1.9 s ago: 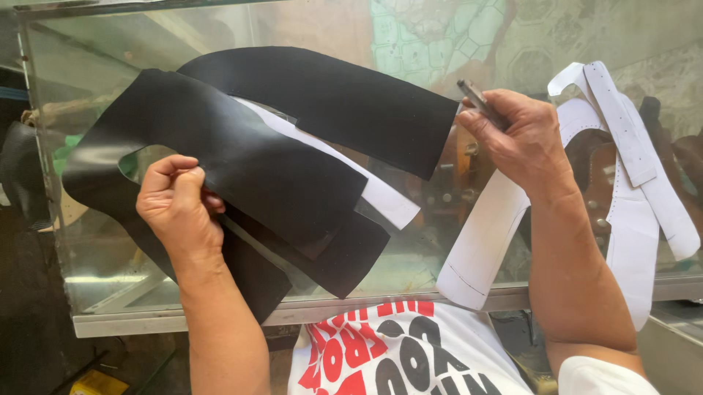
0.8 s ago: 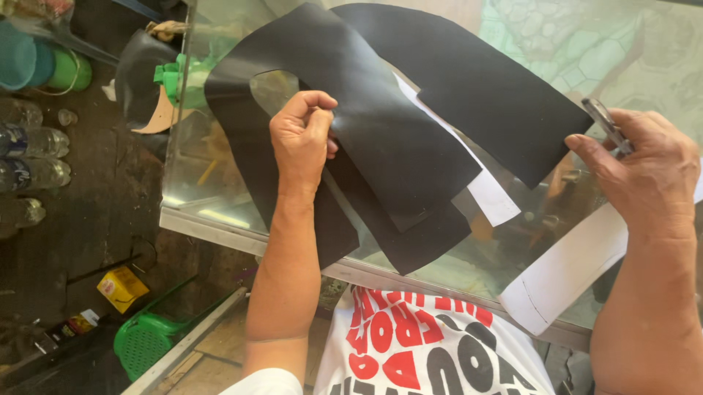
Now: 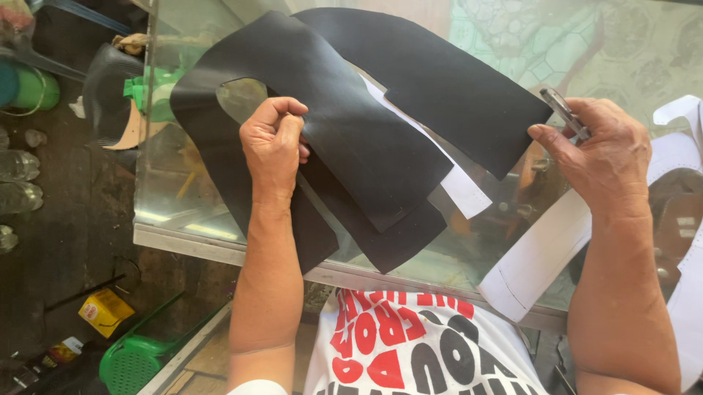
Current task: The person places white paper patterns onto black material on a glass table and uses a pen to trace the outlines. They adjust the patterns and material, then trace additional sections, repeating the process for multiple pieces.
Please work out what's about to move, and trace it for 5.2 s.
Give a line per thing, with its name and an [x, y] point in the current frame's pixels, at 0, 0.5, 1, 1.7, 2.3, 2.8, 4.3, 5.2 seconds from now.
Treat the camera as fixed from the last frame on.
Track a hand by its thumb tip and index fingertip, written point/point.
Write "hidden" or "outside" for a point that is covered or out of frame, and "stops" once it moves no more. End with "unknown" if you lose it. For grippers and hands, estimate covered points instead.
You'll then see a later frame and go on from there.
pen: [565, 114] [565, 118] [565, 115] [564, 115] [566, 119] [565, 118] outside outside
U-shaped black leather piece: [302, 82] [298, 84] [305, 79] [304, 77] [301, 82] [302, 83] [312, 88] [298, 63]
U-shaped white paper pattern: [672, 151] [672, 151] [672, 151] [672, 151] [672, 151] [672, 151] [672, 151] outside
long hooked white paper strip: [681, 109] [681, 109] [681, 109] [681, 109] [681, 109] [681, 109] [681, 109] outside
left hand: [295, 124]/[308, 116] [279, 126]/[290, 102] [295, 123]/[298, 102] [289, 126]/[300, 108] [285, 127]/[293, 103] [290, 135]/[295, 107] [305, 129]/[307, 105] [533, 307]/[566, 275]
right hand: [532, 127]/[561, 121] [533, 132]/[561, 119] [536, 129]/[562, 118] [541, 124]/[559, 114] [540, 129]/[561, 116] [541, 128]/[564, 115] outside outside

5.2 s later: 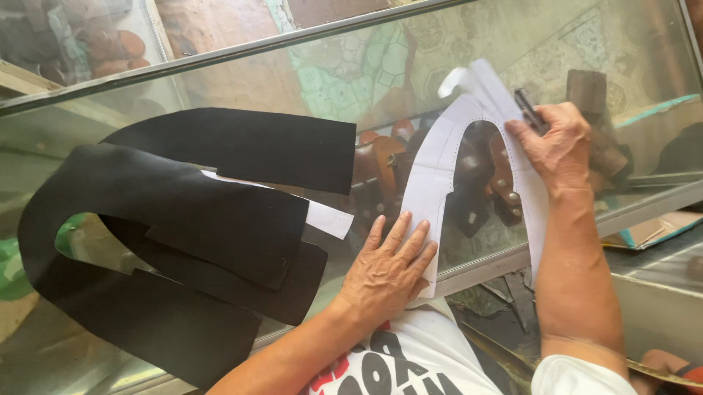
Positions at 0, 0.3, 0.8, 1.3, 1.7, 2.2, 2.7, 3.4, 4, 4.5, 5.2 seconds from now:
pen: [531, 112] [594, 100] [515, 164] [412, 171] [143, 191] [164, 189] [144, 196] [153, 192] [140, 184] [135, 180] [142, 184]
U-shaped white paper pattern: [470, 110] [455, 105] [447, 117] [359, 169] [68, 191] [130, 175] [105, 168] [107, 169] [107, 169] [106, 169] [89, 171]
short straight white paper strip: [498, 94] [564, 79] hidden hidden hidden hidden hidden hidden hidden hidden hidden
long hooked white paper strip: [459, 81] [550, 75] [496, 72] hidden hidden hidden hidden hidden hidden hidden hidden
left hand: [424, 284]/[433, 245] [419, 277]/[421, 245] [402, 197]/[408, 175] [285, 276]/[307, 229] [79, 333]/[49, 298] [100, 217]/[102, 195] [45, 212]/[69, 188] [47, 209]/[52, 195] [46, 199]/[64, 196] [40, 201]/[63, 191] [28, 219]/[38, 199]
right hand: [507, 122]/[526, 115] [565, 115]/[587, 109] [487, 184]/[510, 170] [383, 186]/[413, 155] [137, 218]/[142, 178] [172, 214]/[170, 188] [145, 205]/[144, 187] [152, 199]/[150, 181] [139, 193]/[135, 172] [140, 191]/[133, 172] [143, 195]/[141, 175]

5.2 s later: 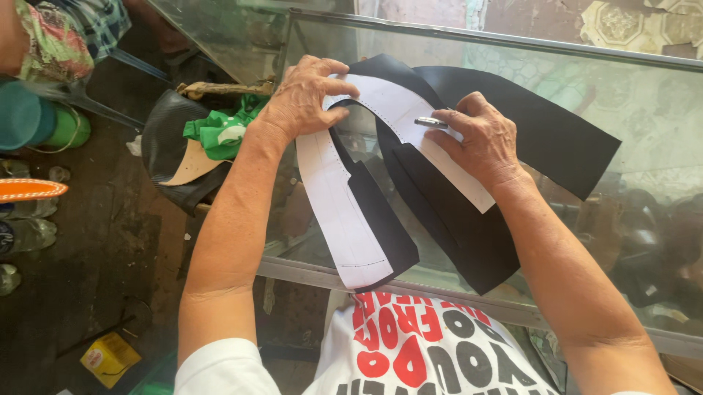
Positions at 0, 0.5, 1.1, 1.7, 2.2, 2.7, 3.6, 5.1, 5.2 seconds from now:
pen: [432, 123] [437, 127] [439, 127] [445, 130] [448, 117] [448, 117] [447, 120] [491, 249] [491, 250]
U-shaped white paper pattern: [379, 94] [378, 91] [379, 97] [376, 101] [400, 97] [401, 102] [399, 104] [422, 116] [422, 116]
left hand: [342, 112]/[356, 100] [355, 107]/[360, 94] [360, 125]/[358, 85] [347, 108]/[352, 97] [372, 114]/[388, 105] [386, 128]/[390, 121] [389, 129]/[385, 122] [413, 147]/[397, 124] [413, 147]/[397, 124]
right hand: [428, 132]/[434, 116] [437, 136]/[442, 123] [438, 141]/[443, 124] [432, 146]/[451, 122] [439, 134]/[453, 123] [434, 135]/[453, 124] [430, 136]/[455, 128] [516, 237]/[489, 220] [513, 237]/[488, 221]

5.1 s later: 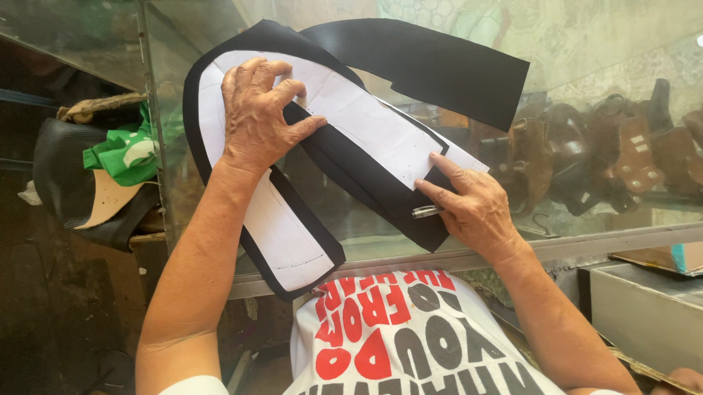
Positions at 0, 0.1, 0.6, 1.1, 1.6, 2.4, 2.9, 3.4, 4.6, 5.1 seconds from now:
pen: [428, 211] [428, 212] [424, 215] [423, 214] [424, 215] [425, 215] [424, 215] [419, 215] [417, 195] [429, 155]
U-shaped white paper pattern: [321, 88] [321, 88] [319, 87] [318, 87] [313, 88] [315, 90] [323, 90] [339, 100] stops
left hand: [325, 124]/[298, 102] [325, 124]/[298, 103] [323, 119]/[296, 100] [291, 89]/[297, 77] [291, 94]/[293, 89] [293, 92]/[296, 87] [326, 108]/[297, 84] [323, 96]/[314, 102] [324, 115]/[325, 102] [326, 114]/[329, 100]
right hand: [450, 191]/[419, 182] [446, 192]/[419, 183] [445, 196]/[417, 188] [452, 201]/[415, 187] [450, 195]/[416, 188] [454, 199]/[417, 188] [452, 198]/[419, 186] [451, 202]/[417, 188] [416, 187]/[418, 182] [408, 185]/[439, 142]

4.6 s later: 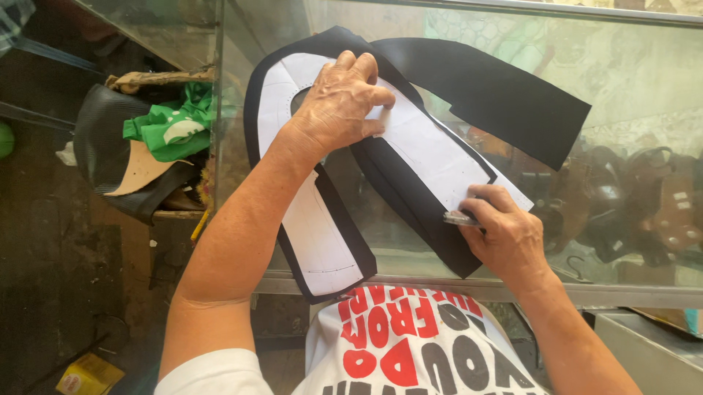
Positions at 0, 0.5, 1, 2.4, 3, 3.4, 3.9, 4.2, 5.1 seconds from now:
pen: [461, 219] [477, 181] [529, 146] [489, 177] [481, 171] [482, 170] stops
U-shaped white paper pattern: [400, 115] [402, 115] [404, 119] [398, 116] [388, 110] [386, 108] [387, 107] [390, 101] [393, 96]
left hand: [379, 126]/[383, 113] [381, 126]/[387, 112] [379, 119]/[386, 113] [373, 118]/[385, 107] [359, 104]/[378, 95] [360, 104]/[372, 106] [361, 103]/[371, 107] [363, 101]/[376, 81] [370, 91]/[381, 79]
right hand: [461, 211]/[464, 207] [452, 207]/[489, 169] [492, 154]/[503, 130] [477, 188]/[483, 175] [458, 192]/[485, 176] stops

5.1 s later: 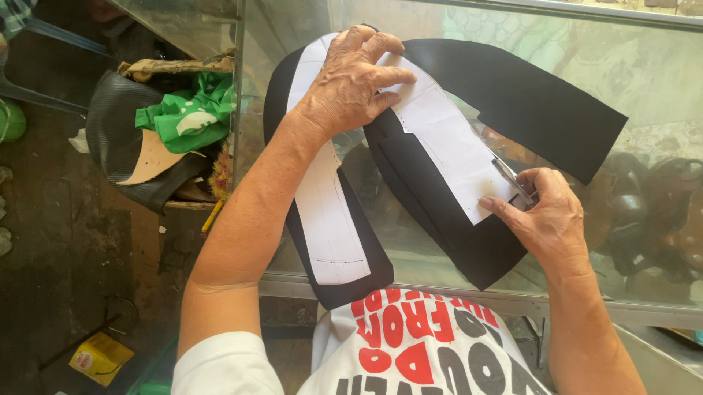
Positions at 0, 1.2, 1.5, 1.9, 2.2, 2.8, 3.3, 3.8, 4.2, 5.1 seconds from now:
pen: [512, 179] [506, 177] [582, 177] outside [647, 226] [696, 210] [593, 224] [486, 190] [509, 197] [476, 189]
U-shaped white paper pattern: [421, 101] [413, 108] [413, 116] [410, 118] [413, 116] [410, 115] [412, 116] [409, 108] stops
short straight white paper strip: hidden outside outside outside [674, 181] [670, 185] [532, 197] [436, 189] [443, 195] [426, 190]
long hooked white paper strip: hidden outside outside outside [647, 163] [636, 135] [655, 217] stops
left hand: [397, 95]/[410, 84] [385, 113]/[398, 96] [388, 113]/[403, 103] [381, 115]/[397, 104] [387, 114]/[402, 101] [386, 109]/[400, 100] [384, 109]/[393, 115] [386, 111]/[391, 111] [389, 108]/[386, 116] [389, 109]/[387, 115]
right hand: [485, 202]/[516, 187] [487, 199]/[519, 177] [564, 181]/[583, 176] outside [663, 231]/[690, 219] [657, 212]/[682, 217] [560, 219]/[564, 208] [463, 203]/[463, 194] [469, 210]/[471, 201] [448, 201]/[450, 199]

